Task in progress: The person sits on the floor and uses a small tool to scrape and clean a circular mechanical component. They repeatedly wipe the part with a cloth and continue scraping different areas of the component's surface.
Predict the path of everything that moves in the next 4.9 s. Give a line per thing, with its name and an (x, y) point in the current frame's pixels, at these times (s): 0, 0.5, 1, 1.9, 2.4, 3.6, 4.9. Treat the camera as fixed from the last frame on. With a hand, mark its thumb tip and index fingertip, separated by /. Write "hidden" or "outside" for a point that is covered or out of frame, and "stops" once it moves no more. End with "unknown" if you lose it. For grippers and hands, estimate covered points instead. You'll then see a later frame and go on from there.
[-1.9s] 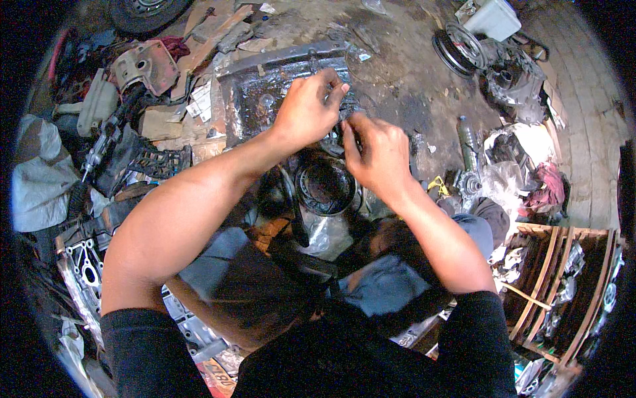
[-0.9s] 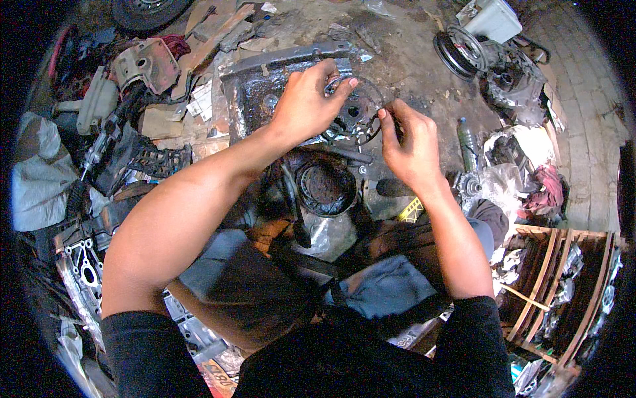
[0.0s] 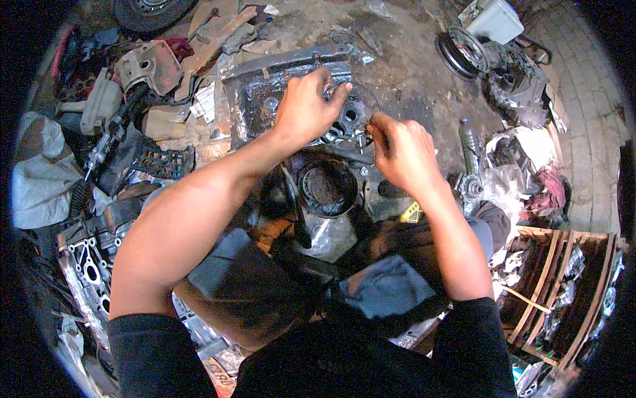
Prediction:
round metal plate with holes: (348, 114) (351, 116) (351, 116) (352, 117) (353, 109) (353, 112) (364, 115)
left hand: (349, 86)/(326, 88) (352, 87)/(328, 87) (352, 88)/(327, 88) (353, 89)/(327, 90) (348, 77)/(328, 84) (349, 84)/(325, 90) (361, 89)/(336, 92)
right hand: (375, 129)/(380, 130) (379, 134)/(382, 132) (379, 128)/(382, 129) (376, 132)/(376, 128) (365, 129)/(371, 131) (359, 129)/(365, 133) (373, 138)/(377, 137)

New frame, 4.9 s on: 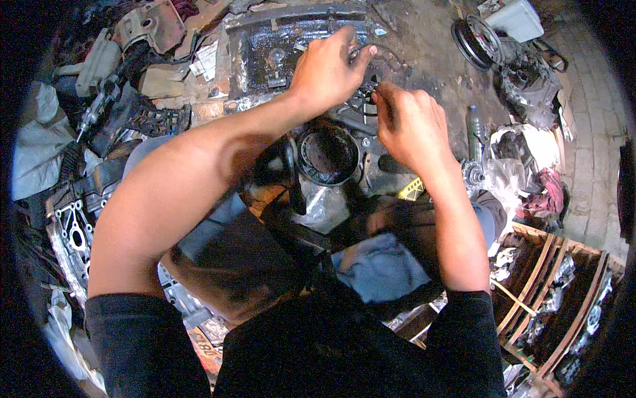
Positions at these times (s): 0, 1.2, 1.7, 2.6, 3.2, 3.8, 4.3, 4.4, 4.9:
left hand: (374, 51)/(345, 52) (368, 51)/(344, 49) (370, 46)/(342, 47) (367, 45)/(341, 48) (367, 45)/(342, 49) (366, 42)/(341, 48) (377, 53)/(354, 41) (377, 52)/(356, 43) (372, 55)/(354, 58)
right hand: (382, 102)/(386, 102) (399, 109)/(400, 107) (387, 115)/(389, 113) (383, 97)/(389, 104) (380, 91)/(385, 96) (375, 92)/(380, 96) (379, 93)/(382, 96) (380, 92)/(382, 93) (413, 72)/(412, 76)

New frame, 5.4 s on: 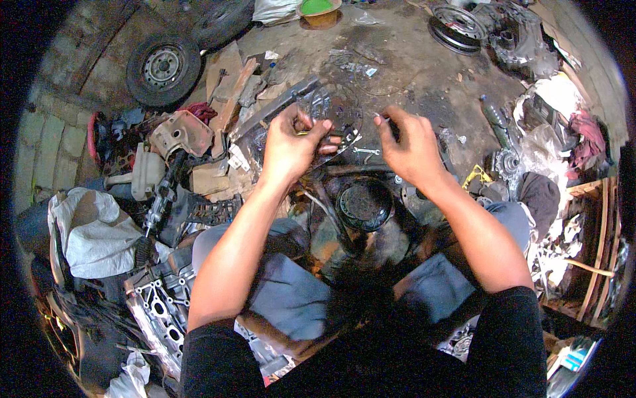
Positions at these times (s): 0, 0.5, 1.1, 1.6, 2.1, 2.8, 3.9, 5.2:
round metal plate with holes: (341, 117) (331, 124) (328, 125) (256, 60) (334, 49) (391, 226) (370, 213) (369, 209)
dirty clear plastic bottle: (421, 192) (421, 192) (421, 192) (421, 192) (421, 192) (436, 192) (435, 253) (406, 270)
left hand: (328, 119)/(311, 125) (325, 136)/(310, 143) (324, 136)/(315, 134) (238, 74)/(235, 73) (303, 52)/(302, 48) (387, 224)/(388, 223) (354, 222)/(350, 220) (359, 212)/(362, 213)
right hand: (381, 122)/(384, 119) (366, 130)/(369, 125) (353, 145)/(353, 135) (347, 125)/(349, 114) (465, 126)/(470, 125) (430, 190)/(445, 180) (448, 193)/(451, 190) (385, 239)/(382, 228)

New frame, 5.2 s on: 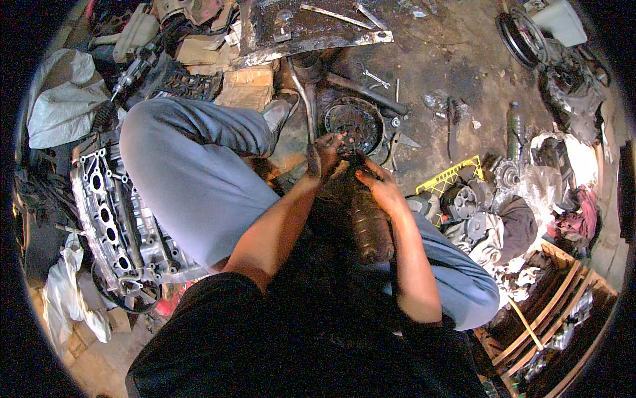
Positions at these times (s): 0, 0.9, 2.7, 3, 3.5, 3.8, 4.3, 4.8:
left hand: (340, 136)/(343, 138) (343, 139)/(345, 138) (338, 134)/(338, 132) (330, 134)/(329, 128) (337, 143)/(335, 136) (333, 136)/(330, 129) (337, 148)/(336, 138) (334, 148)/(337, 140)
right hand: (357, 175)/(358, 162) (356, 171)/(361, 159) (367, 166)/(371, 149) (366, 169)/(369, 156) (354, 176)/(357, 170) (354, 175)/(354, 168) (357, 173)/(361, 168) (365, 168)/(366, 152)

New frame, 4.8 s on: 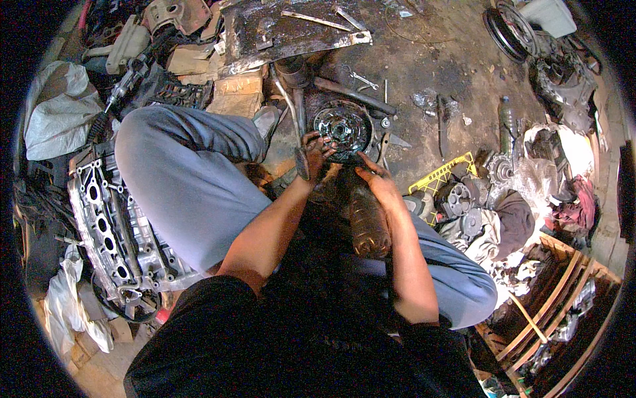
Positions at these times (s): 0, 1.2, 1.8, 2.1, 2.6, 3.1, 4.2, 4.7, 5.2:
dirty clear plastic bottle: (369, 214) (370, 217) (368, 217) (365, 220) (366, 222) (367, 218) (420, 161) (375, 200) (370, 218)
left hand: (326, 151)/(329, 143) (323, 139)/(322, 134) (324, 139)/(323, 134) (325, 139)/(323, 133) (327, 139)/(327, 134) (333, 141)/(334, 137) (339, 143)/(340, 137) (321, 134)/(319, 131) (327, 133)/(325, 130)
right hand: (357, 170)/(358, 154) (353, 172)/(355, 154) (352, 174)/(357, 161) (346, 181)/(352, 171) (343, 182)/(350, 172) (347, 174)/(348, 158) (436, 152)/(458, 159) (378, 155)/(384, 155) (351, 170)/(355, 169)

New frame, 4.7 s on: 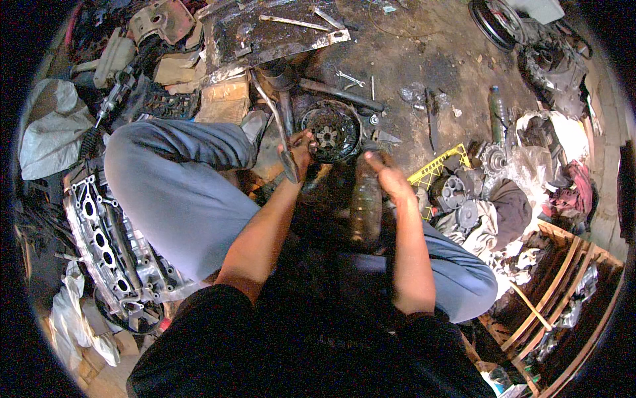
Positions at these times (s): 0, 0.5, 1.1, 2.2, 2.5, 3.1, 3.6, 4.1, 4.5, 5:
round metal plate with holes: (330, 137) (333, 138) (329, 138) (331, 131) (333, 132) (325, 131) (335, 130) (354, 137) (391, 148) (403, 167)
dirty clear plastic bottle: (367, 199) (363, 217) (414, 151) (393, 129) (398, 120) (393, 115) (376, 124) (393, 132) stops
left hand: (310, 135)/(308, 132) (315, 134)/(313, 131) (309, 133)/(309, 133) (315, 130)/(314, 128) (315, 130)/(313, 127) (308, 132)/(305, 130) (315, 130)/(312, 128) (335, 131)/(335, 127) (369, 141)/(370, 134) (385, 159)/(385, 151)
right hand: (368, 154)/(374, 152) (341, 170)/(346, 168) (423, 139)/(439, 143) (398, 155)/(408, 155) (406, 145)/(410, 144) (385, 138)/(409, 131) (374, 146)/(394, 125) (424, 113)/(451, 106) (520, 219)/(522, 220) (455, 219)/(469, 208)

